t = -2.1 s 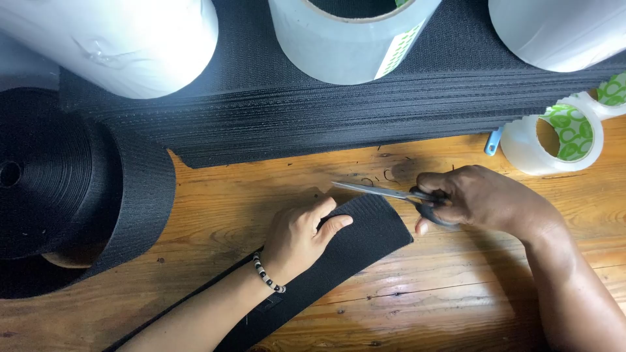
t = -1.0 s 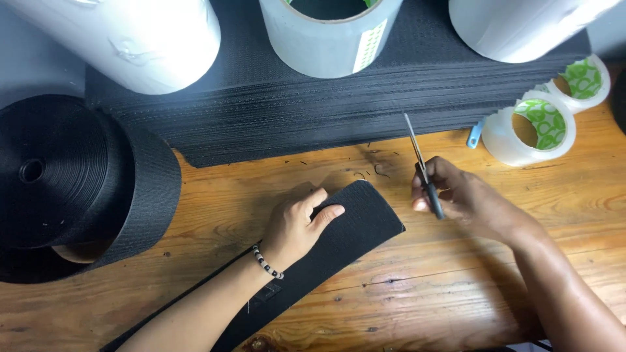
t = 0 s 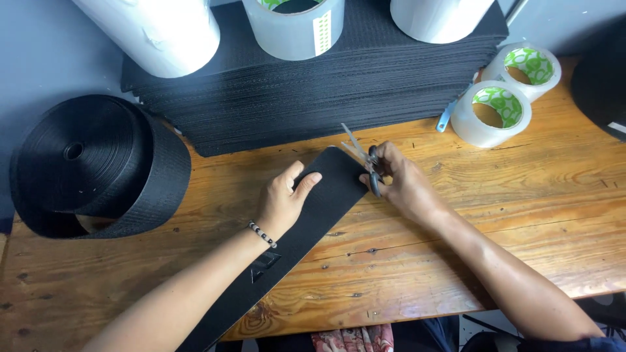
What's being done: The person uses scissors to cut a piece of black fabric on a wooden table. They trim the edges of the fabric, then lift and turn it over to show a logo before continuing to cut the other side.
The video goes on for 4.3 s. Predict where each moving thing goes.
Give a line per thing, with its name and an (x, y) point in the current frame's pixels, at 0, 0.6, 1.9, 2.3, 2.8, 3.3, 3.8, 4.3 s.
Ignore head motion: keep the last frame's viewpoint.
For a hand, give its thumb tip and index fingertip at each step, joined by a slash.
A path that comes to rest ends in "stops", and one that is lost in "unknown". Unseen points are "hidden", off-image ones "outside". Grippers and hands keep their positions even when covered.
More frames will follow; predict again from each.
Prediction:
black fabric strip with logo: (284, 252) (249, 248) (251, 224) (249, 233) (260, 273) (268, 258) (265, 245) (265, 240)
black-handled scissors: (368, 163) (308, 152) (312, 247) (309, 244) (405, 173) (366, 168) (360, 172) (348, 193)
left hand: (317, 175)/(301, 185) (270, 170)/(255, 175) (255, 107)/(250, 125) (240, 116)/(239, 130) (281, 188)/(267, 175) (285, 189)/(277, 192) (270, 179)/(259, 200) (263, 182)/(254, 198)
right hand: (362, 182)/(375, 164) (320, 171)/(319, 143) (281, 282)/(286, 259) (284, 275)/(292, 255) (364, 192)/(380, 176) (339, 184)/(352, 169) (348, 191)/(355, 179) (342, 223)/(358, 209)

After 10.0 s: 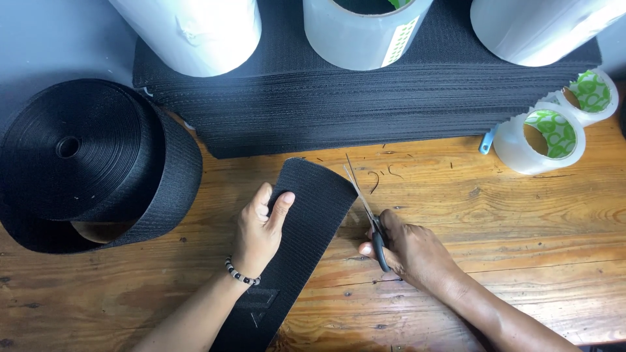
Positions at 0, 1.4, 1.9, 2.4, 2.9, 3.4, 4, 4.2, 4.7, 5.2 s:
right hand: (361, 250)/(387, 237) (363, 248)/(391, 238) (362, 240)/(384, 244) (358, 253)/(376, 240) (356, 254)/(376, 237) stops

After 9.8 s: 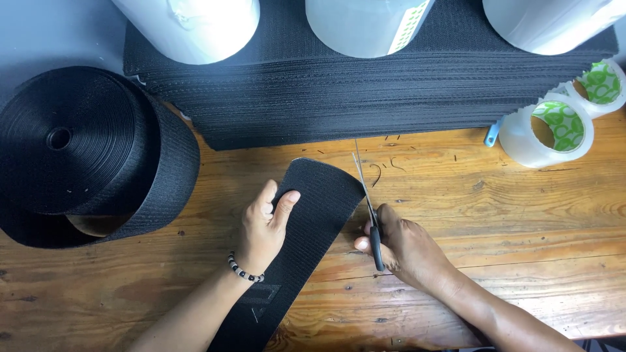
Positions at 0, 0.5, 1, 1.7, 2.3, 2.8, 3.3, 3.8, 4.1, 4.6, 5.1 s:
black-handled scissors: (371, 208) (370, 208) (375, 211) (419, 186) (427, 179) (389, 209) (373, 220) (375, 213) stops
left hand: (293, 196)/(276, 211) (292, 196)/(275, 210) (292, 195)/(276, 211) (299, 197)/(284, 200) (302, 199)/(287, 194) (293, 195)/(283, 207) (291, 193)/(279, 207) (293, 195)/(280, 210) stops
right hand: (357, 244)/(377, 231) (356, 241)/(375, 229) (365, 250)/(375, 228) (371, 198)/(390, 187) (381, 193)/(399, 182) (374, 237)/(385, 228) (364, 252)/(382, 242) (367, 242)/(381, 240) (364, 240)/(382, 235) (362, 242)/(386, 237) (361, 239)/(380, 234)

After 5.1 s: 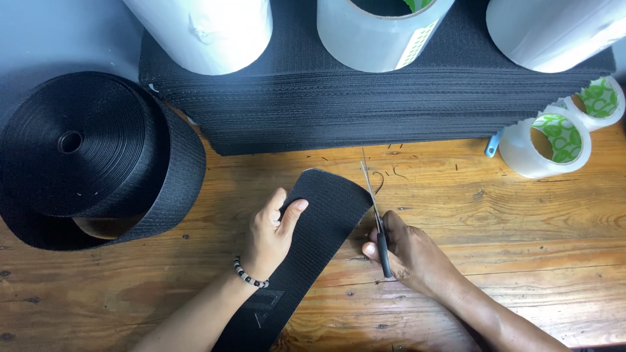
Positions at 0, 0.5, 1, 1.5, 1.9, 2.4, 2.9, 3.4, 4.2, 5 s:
black-handled scissors: (378, 216) (401, 200) (403, 197) (387, 219) (385, 218) (386, 218) (384, 217) (381, 216) (412, 190) (401, 210)
left hand: (301, 204)/(285, 219) (302, 200)/(287, 220) (301, 201)/(291, 207) (300, 204)/(285, 197) (299, 204)/(283, 218) (299, 204)/(283, 219) (298, 203)/(281, 218) (300, 205)/(282, 193) (303, 199)/(286, 221) (300, 202)/(287, 222)
right hand: (364, 246)/(382, 241) (379, 231)/(388, 232) (388, 227)/(397, 217) (374, 253)/(396, 241) (383, 269)/(399, 242) (387, 256)/(398, 245) (380, 254)/(403, 239) (375, 247)/(392, 242) (384, 212)/(389, 203) (373, 233)/(375, 221)

